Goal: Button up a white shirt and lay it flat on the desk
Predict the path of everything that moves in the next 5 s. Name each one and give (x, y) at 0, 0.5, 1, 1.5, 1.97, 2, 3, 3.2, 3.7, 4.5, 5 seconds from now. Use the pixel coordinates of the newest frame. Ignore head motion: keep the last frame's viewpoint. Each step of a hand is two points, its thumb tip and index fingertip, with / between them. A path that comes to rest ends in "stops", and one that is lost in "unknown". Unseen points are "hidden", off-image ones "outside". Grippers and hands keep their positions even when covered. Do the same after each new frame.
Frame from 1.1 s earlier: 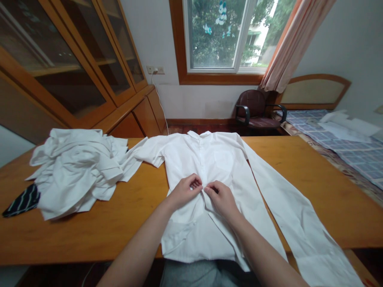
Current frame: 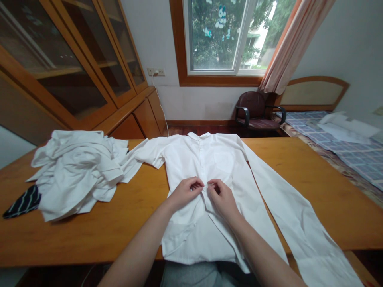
white long-sleeved button-up shirt: (205, 181) (204, 180) (203, 175) (201, 165) (201, 165) (201, 165) (203, 167) (203, 167) (203, 168) (202, 168) (202, 165)
left hand: (202, 188)/(204, 188) (196, 184)/(200, 184) (193, 183)/(198, 178) (192, 171)/(198, 166) (189, 174)/(195, 173) (189, 175)/(195, 175) (200, 198)/(191, 205) (202, 187)/(195, 194) (196, 186)/(195, 189) (192, 186)/(193, 189) (194, 181)/(195, 183)
right hand: (211, 187)/(208, 184) (220, 181)/(217, 178) (228, 186)/(223, 179) (224, 175)/(219, 169) (226, 172)/(222, 167) (226, 172)/(222, 167) (216, 203)/(217, 202) (217, 201)/(218, 204) (228, 227)/(225, 229) (203, 202)/(199, 201) (205, 193)/(207, 194)

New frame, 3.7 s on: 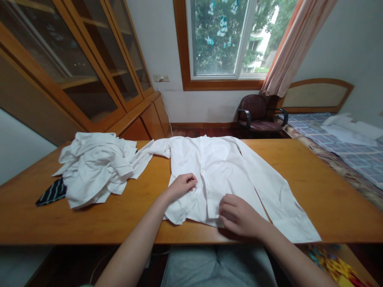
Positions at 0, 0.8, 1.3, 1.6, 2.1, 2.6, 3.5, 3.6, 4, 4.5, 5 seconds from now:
left hand: (197, 182)/(196, 185) (193, 182)/(194, 184) (194, 178)/(196, 180) (195, 175)/(197, 177) (197, 188)/(198, 187) (198, 193)/(200, 190) (200, 194)/(201, 194) (200, 193)/(200, 195) (200, 193)/(199, 195) (201, 193)/(200, 195) (201, 193)/(201, 193)
right hand: (224, 216)/(221, 218) (203, 196)/(199, 196) (205, 188)/(206, 189) (206, 187)/(210, 189) (210, 182)/(207, 176) (211, 178)/(209, 175) (212, 190)/(208, 191) (211, 191)/(210, 191) (207, 198)/(212, 194) (212, 194)/(211, 194) (214, 190)/(212, 193)

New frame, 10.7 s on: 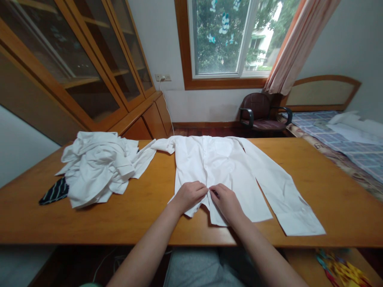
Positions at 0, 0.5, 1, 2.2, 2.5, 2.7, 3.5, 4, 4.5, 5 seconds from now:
left hand: (206, 193)/(206, 194) (206, 193)/(206, 194) (206, 193)/(207, 194) (204, 190)/(206, 191) (196, 183)/(198, 178) (195, 182)/(196, 174) (172, 202)/(172, 198) (162, 190)/(163, 187) (154, 197)/(162, 185) (149, 193)/(153, 184)
right hand: (211, 192)/(208, 192) (212, 192)/(213, 193) (212, 192)/(213, 194) (213, 190)/(212, 190) (222, 183)/(218, 178) (226, 182)/(223, 174) (227, 179)/(224, 172) (228, 179)/(224, 174) (236, 190)/(231, 182) (237, 192)/(233, 184)

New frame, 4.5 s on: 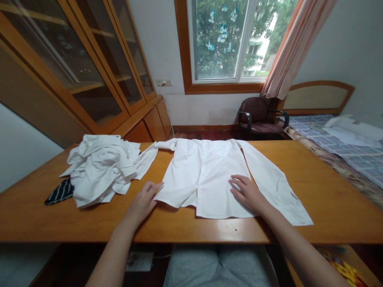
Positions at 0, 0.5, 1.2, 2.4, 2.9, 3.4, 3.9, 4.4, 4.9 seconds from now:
left hand: (155, 197)/(163, 185) (151, 193)/(155, 185) (180, 197)/(186, 198) (192, 203)/(192, 203) (198, 219)/(200, 221) (167, 178)/(165, 168) (154, 199)/(162, 190) (183, 172)/(183, 166) (180, 168)/(177, 164)
right hand: (233, 190)/(229, 182) (235, 192)/(231, 184) (233, 193)/(228, 185) (214, 213)/(216, 216) (216, 217)/(214, 220) (231, 182)/(228, 173) (236, 190)/(234, 179) (231, 181)/(233, 180) (221, 168)/(224, 168)

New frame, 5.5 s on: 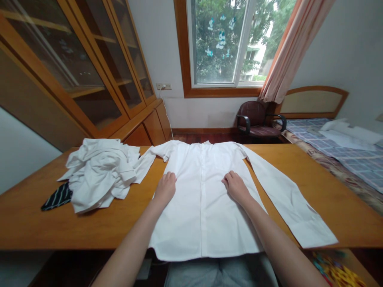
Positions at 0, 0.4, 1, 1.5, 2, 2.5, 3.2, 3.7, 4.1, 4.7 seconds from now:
white long-sleeved button-up shirt: (202, 181) (202, 194) (202, 201) (208, 200) (209, 199) (209, 199) (207, 212) (207, 219) stops
left hand: (175, 179)/(174, 181) (170, 195)/(172, 197) (184, 187)/(184, 185) (187, 177)/(184, 168) (196, 169)/(194, 161) (181, 163)/(176, 157) (176, 175)/(171, 167) (174, 183)/(169, 175) (199, 171)/(195, 163) (188, 166)/(183, 160)
right hand: (223, 180)/(225, 181) (226, 193)/(227, 195) (216, 179)/(215, 172) (228, 181)/(229, 171) (208, 170)/(210, 161) (229, 159)/(234, 153) (232, 170)/(235, 163) (234, 176)/(236, 168) (210, 173)/(211, 165) (226, 164)/(230, 158)

